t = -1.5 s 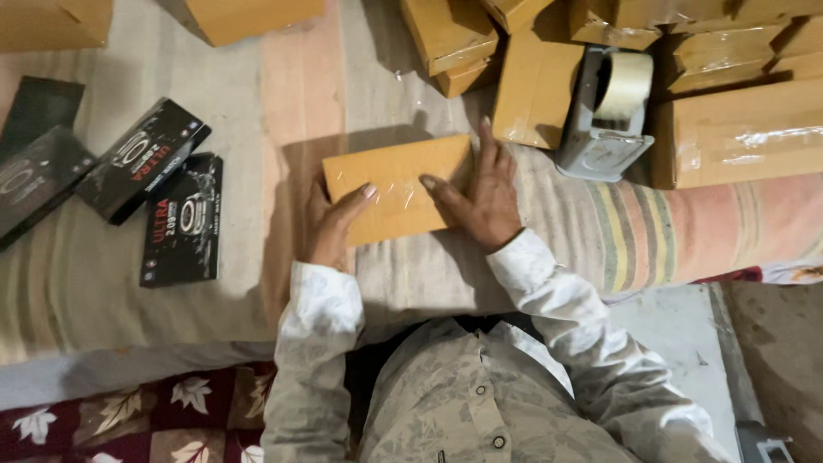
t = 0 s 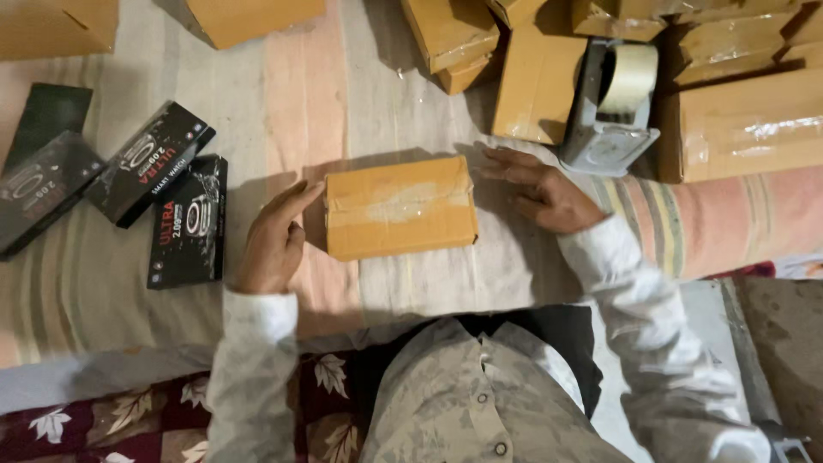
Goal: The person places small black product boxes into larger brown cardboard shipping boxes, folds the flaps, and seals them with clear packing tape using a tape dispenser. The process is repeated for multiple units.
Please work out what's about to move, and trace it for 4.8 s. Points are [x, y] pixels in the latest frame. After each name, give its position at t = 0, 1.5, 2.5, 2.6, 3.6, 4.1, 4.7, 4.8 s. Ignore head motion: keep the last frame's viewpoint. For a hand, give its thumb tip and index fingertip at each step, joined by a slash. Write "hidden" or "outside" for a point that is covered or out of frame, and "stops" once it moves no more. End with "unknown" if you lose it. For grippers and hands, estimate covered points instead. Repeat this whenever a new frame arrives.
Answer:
taped brown cardboard box: [400, 207] [402, 160] [393, 151] [402, 173] hidden hidden hidden hidden
brown cardboard shipping box with flaps: [255, 18] [255, 18] [255, 18] [255, 18] [255, 18] outside outside outside
left hand: [307, 216]/[324, 175] [321, 98]/[317, 146] [385, 161]/[344, 130] [383, 179]/[352, 142] [336, 133]/[340, 132] outside [290, 17]/[285, 7] [260, 5]/outside
right hand: [506, 202]/[475, 165] [439, 65]/[464, 95] [434, 167]/[448, 117] [459, 196]/[477, 140] [437, 186]/[439, 178] [440, 202]/[447, 192] [434, 191]/[438, 178] [434, 189]/[438, 176]

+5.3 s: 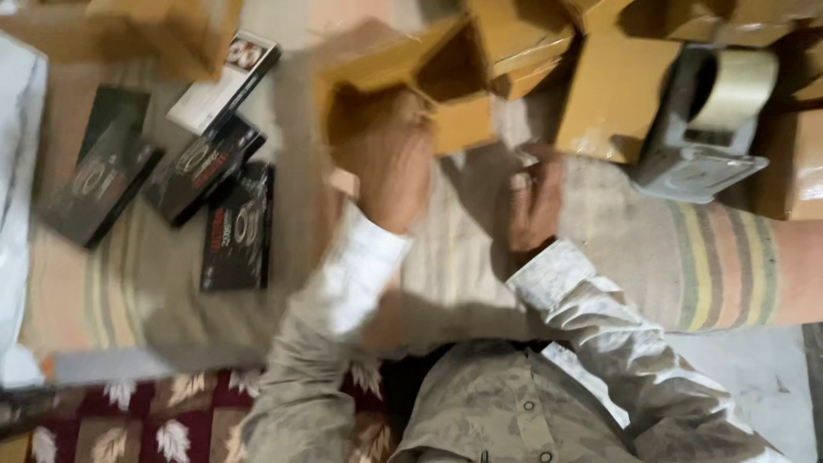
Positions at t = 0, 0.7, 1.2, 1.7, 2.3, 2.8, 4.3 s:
brown cardboard shipping box with flaps: [409, 100] [458, 183] [467, 199] [457, 216] [429, 204] [420, 182] [420, 192]
black smart watch box: [237, 229] [242, 243] [462, 147] [424, 179] [436, 215] [423, 182] [411, 178]
left hand: [406, 128]/[407, 127] [264, 254]/[197, 217] [441, 191]/[402, 90] [412, 219]/[404, 125] [411, 260]/[420, 170] [415, 216]/[409, 130] [383, 219]/[346, 176]
right hand: [519, 176]/[529, 151] [531, 129]/[552, 85] [514, 170]/[515, 107] [504, 141]/[505, 104] [489, 164]/[482, 144] [503, 166]/[482, 121] [479, 180]/[495, 171]

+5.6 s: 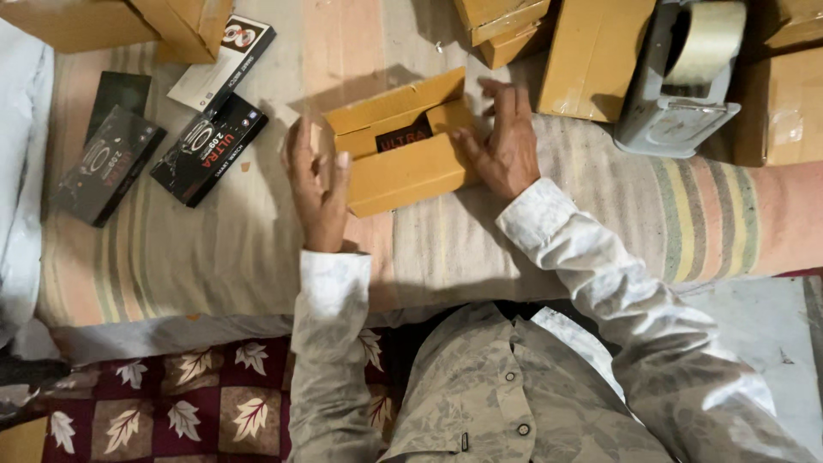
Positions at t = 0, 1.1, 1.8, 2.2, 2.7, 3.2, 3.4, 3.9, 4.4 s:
brown cardboard shipping box with flaps: [403, 145] [398, 167] [398, 167] [398, 167] [398, 167] [417, 161] [406, 160] [411, 156] [413, 157]
strip of clear tape: hidden hidden [683, 130] [671, 151] [663, 164] [620, 208] [547, 190] [398, 146] [400, 147]
left hand: [344, 156]/[308, 117] [589, 175]/[586, 155] [607, 166]/[643, 141] [640, 142]/[639, 151] [661, 155]/[634, 171] [427, 170]/[390, 140] [418, 173]/[397, 151] [416, 184]/[357, 152] [418, 183]/[363, 153]
right hand: [456, 130]/[483, 89] [705, 86]/[751, 59] [692, 129]/[718, 122] [678, 152]/[673, 168] [652, 174]/[646, 185] [628, 211]/[621, 212] [556, 180]/[542, 165] [418, 149]/[402, 95] [453, 134]/[475, 92]

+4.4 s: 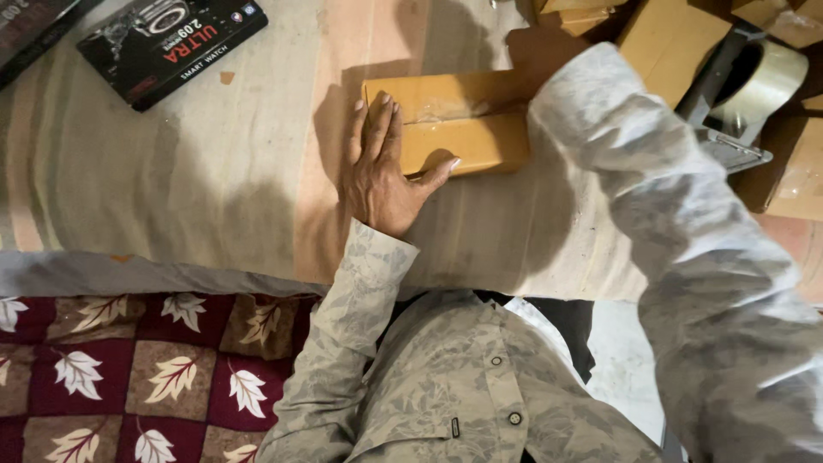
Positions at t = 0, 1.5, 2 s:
brown cardboard shipping box with flaps: [445, 123] [422, 125] [463, 99]
strip of clear tape: [444, 109] [443, 120] [483, 87]
left hand: [453, 160]/[394, 103] [437, 179]/[371, 103] [438, 153]/[422, 82]
right hand: [487, 107]/[521, 64] [434, 122]/[471, 58] [501, 180]/[557, 91]

